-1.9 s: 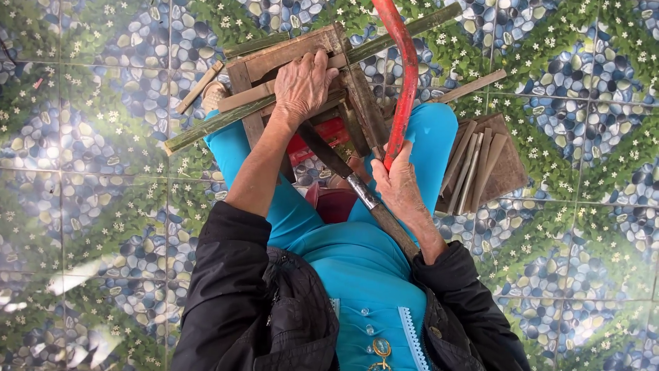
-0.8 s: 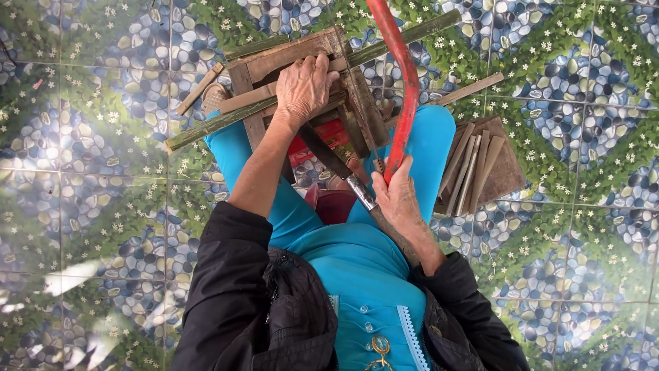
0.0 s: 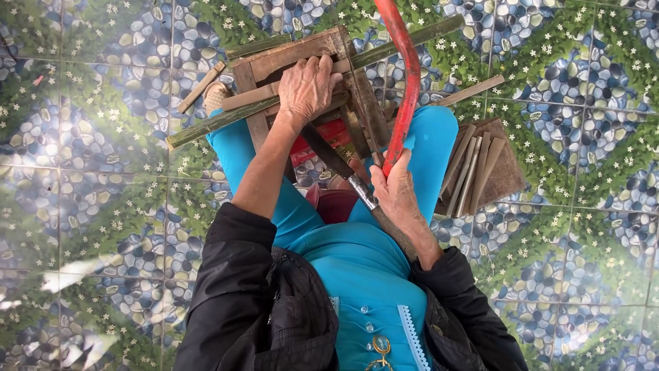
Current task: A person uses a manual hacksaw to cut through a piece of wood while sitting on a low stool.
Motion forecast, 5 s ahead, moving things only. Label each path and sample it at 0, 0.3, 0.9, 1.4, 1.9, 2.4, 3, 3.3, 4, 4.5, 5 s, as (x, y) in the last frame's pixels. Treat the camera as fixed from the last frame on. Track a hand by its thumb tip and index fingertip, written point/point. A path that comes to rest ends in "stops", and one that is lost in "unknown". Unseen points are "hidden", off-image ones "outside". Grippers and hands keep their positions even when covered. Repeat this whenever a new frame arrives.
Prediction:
red bow saw: (412, 70) (419, 70) (426, 75) (406, 83) (404, 94) (405, 90) (403, 73) (407, 81) (398, 58) (396, 58) (397, 53)
right hand: (379, 162)/(385, 158) (374, 167)/(385, 155) (375, 174)/(385, 164) (373, 179)/(393, 163) (374, 184)/(390, 171) (374, 183)/(391, 173) (369, 169)/(383, 157) (370, 176)/(386, 162) (365, 153)/(381, 142) (366, 154)/(381, 143) (365, 149)/(382, 142)

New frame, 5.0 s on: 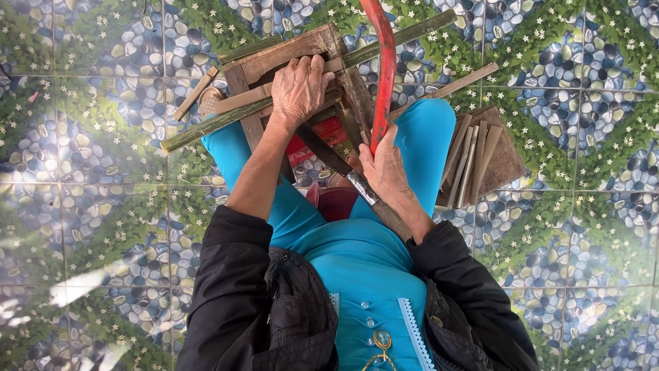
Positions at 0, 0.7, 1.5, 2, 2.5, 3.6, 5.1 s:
red bow saw: (387, 47) (392, 78) (382, 58) (384, 66) (386, 76) stops
right hand: (360, 145)/(377, 137) (369, 174)/(386, 160) (360, 156)/(377, 144) (362, 162)/(378, 152) (364, 170)/(381, 157) (366, 171)/(382, 157) (373, 166)/(383, 159)

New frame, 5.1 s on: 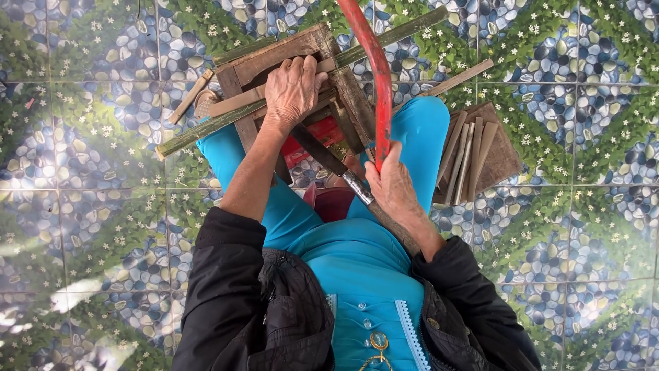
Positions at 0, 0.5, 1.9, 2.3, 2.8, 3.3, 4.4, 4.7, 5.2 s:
red bow saw: (382, 74) (381, 73) (372, 62) (377, 69) (378, 62) (374, 53) (391, 51) (389, 72) (385, 75)
right hand: (369, 164)/(378, 157) (366, 165)/(380, 153) (359, 153)/(371, 140) (364, 156)/(376, 142) (363, 152)/(374, 141) (358, 143)/(370, 133) (358, 149)/(371, 136) (363, 162)/(377, 146) (364, 163)/(377, 155)

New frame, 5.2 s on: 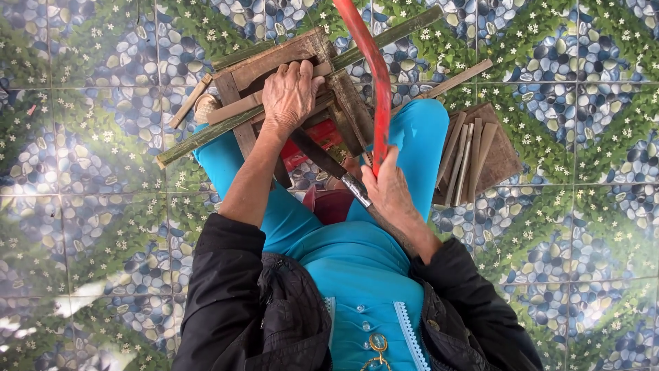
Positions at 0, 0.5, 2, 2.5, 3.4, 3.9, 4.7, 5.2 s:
red bow saw: (382, 79) (386, 78) (384, 83) (383, 82) (387, 72) (384, 79) (376, 58) (375, 57)
right hand: (362, 167)/(375, 158) (366, 170)/(378, 159) (362, 172)/(376, 162) (364, 171)/(377, 160) (359, 169)/(375, 155) (362, 171)/(375, 158) (356, 156)/(369, 148) (353, 156)/(366, 149)

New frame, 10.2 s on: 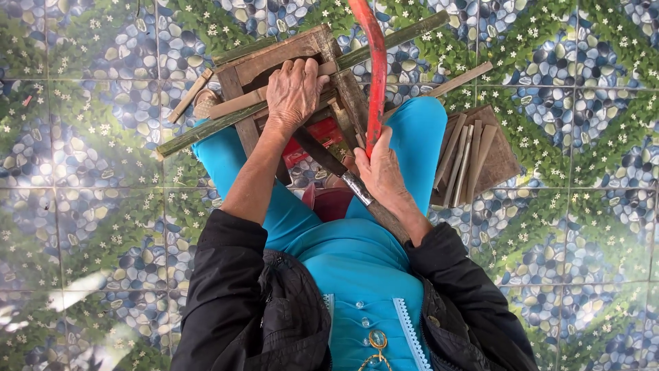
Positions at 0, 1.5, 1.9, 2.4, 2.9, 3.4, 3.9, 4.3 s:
red bow saw: (378, 49) (380, 51) (379, 57) (382, 61) (389, 69) stops
right hand: (355, 150)/(370, 138) (357, 152)/(372, 137) (358, 156)/(372, 141) (361, 158)/(374, 146) (367, 163)/(379, 149) (366, 169)/(379, 156) (368, 172)/(382, 156) (363, 170)/(378, 160)

